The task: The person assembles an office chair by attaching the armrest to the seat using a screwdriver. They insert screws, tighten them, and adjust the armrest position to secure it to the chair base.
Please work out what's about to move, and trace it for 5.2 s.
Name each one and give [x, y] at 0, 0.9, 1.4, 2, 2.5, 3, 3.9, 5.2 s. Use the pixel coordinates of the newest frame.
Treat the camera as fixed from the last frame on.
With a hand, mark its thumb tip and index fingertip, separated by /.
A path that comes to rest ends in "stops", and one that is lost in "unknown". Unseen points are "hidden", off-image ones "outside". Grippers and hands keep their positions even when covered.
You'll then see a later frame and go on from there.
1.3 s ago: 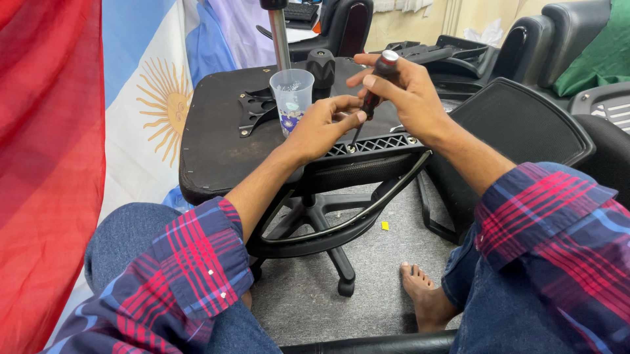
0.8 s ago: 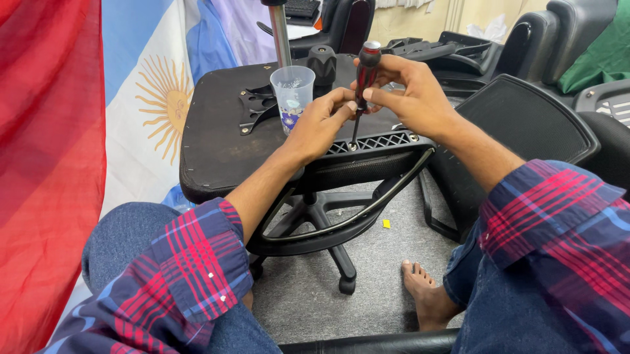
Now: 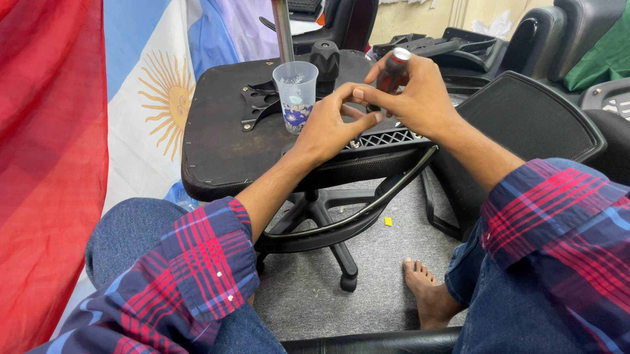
red and black screwdriver: [384, 88] [388, 86] [409, 68] [408, 67] [412, 65] [415, 66] [425, 69] [458, 98]
black office chair seat with armrest: [283, 120] [283, 120] [287, 117] [296, 116] [305, 118] [306, 114] [321, 112] [321, 127]
clear plastic cup of screws: [296, 95] [296, 95] [294, 93] [288, 92] [280, 95] [279, 97] [276, 89] [282, 74]
left hand: [378, 119]/[370, 97] [358, 155]/[347, 142] [356, 159]/[346, 142] [326, 170]/[327, 152] [321, 163]/[322, 149] [398, 208]/[373, 166] [333, 213]/[338, 170] [313, 179]/[320, 165]
right hand: [361, 94]/[370, 81] [377, 77]/[397, 63] [415, 54]/[420, 57] [420, 51]/[423, 54] [427, 49]/[427, 53] [429, 51]/[430, 55] [464, 48]/[449, 61] [473, 55]/[478, 60]

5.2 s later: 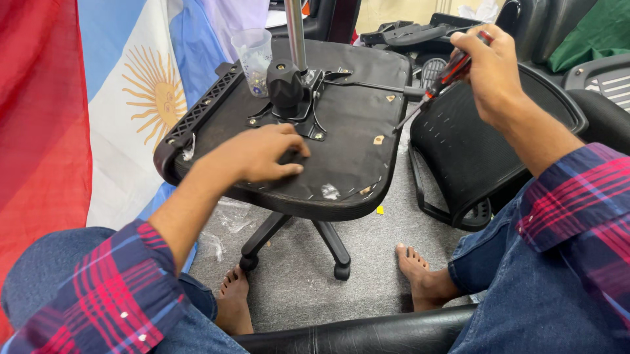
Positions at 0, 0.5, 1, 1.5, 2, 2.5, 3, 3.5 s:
red and black screwdriver: [442, 81] [395, 99] [450, 55] [437, 69] [382, 113] [405, 70] [353, 129] [334, 141]
clear plastic cup of screws: [255, 63] [257, 58] [254, 61] [263, 54] [275, 54] [272, 53] [271, 46] [291, 52]
left hand: [297, 172]/[304, 157] [354, 174]/[356, 149] [377, 190]/[365, 152] [326, 212]/[332, 174] [290, 182]/[290, 169] [306, 128]/[306, 118] [330, 150]/[298, 136] [288, 149]/[279, 134]
right hand: [456, 36]/[462, 41] [392, 67]/[400, 66] [485, 3]/[492, 5] [449, 26]/[455, 36] [379, 73]/[388, 72] [424, 19]/[427, 31] [369, 140]/[368, 123] [358, 144]/[359, 129]

